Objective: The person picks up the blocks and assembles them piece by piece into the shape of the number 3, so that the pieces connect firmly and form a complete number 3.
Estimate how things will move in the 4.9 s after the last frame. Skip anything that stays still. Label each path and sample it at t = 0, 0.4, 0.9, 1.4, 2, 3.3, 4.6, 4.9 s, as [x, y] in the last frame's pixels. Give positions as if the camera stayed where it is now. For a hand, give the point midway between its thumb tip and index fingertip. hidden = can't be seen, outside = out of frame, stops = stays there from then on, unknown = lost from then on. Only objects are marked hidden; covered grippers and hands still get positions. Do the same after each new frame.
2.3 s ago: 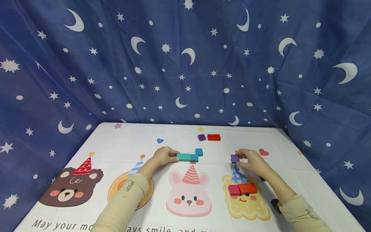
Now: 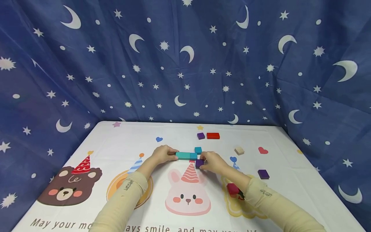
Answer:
right hand: [200, 164] [199, 165] [198, 165] [198, 165] [199, 165] [200, 165] [227, 160] [234, 159]

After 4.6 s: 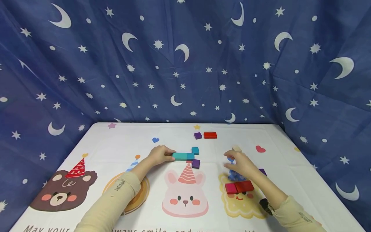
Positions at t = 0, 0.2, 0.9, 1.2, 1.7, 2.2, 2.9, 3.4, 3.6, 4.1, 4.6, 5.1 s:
purple cube block: [263, 172] [263, 172] [263, 172] [263, 172] [263, 172] [263, 172] [261, 174] [261, 174] [261, 174] [257, 167] [249, 164] [239, 158]
right hand: [224, 161] [231, 159] [251, 159] [255, 162] [259, 171] [258, 175] [260, 175] [261, 174] [261, 175] [258, 170] [249, 165] [240, 160]

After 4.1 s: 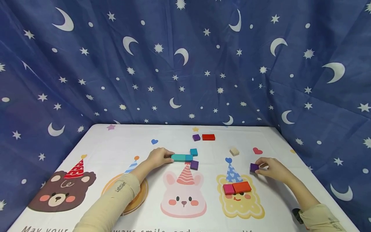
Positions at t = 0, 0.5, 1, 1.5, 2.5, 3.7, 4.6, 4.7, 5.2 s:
purple cube block: [254, 168] [246, 164] [236, 159] [226, 164] [209, 168] [195, 175] [191, 173] stops
right hand: [255, 171] [247, 166] [237, 161] [228, 165] [210, 171] [196, 177] [191, 176] stops

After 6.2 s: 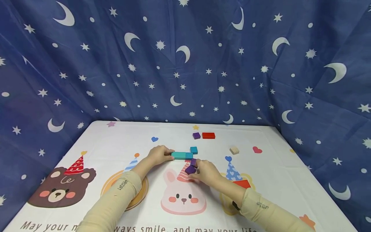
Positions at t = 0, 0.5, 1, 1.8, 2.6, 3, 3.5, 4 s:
left hand: [174, 154] [174, 155] [174, 155] [176, 152] [209, 164] [219, 174] [228, 186] [230, 190]
right hand: [192, 173] [194, 175] [204, 180] [231, 180] [241, 183] [240, 185] [240, 186] [239, 188]

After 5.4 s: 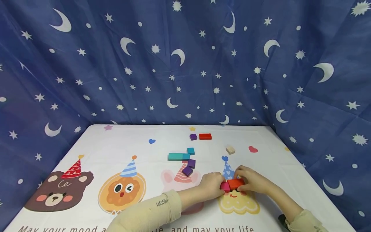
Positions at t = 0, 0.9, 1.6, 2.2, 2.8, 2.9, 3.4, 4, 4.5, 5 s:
pink cube block: [224, 186] [211, 186] [196, 183] [180, 182] [170, 180] [169, 180] [161, 177] [159, 175] stops
orange-red rectangular block: [235, 184] [227, 176] [215, 174] [202, 174] [189, 173] [186, 172] [179, 173] [175, 174] stops
left hand: [224, 189] [211, 187] [196, 185] [181, 183] [170, 181] [168, 181] [161, 178] stops
right hand: [234, 185] [227, 178] [215, 176] [202, 175] [189, 174] [188, 174] [180, 174] [175, 176] stops

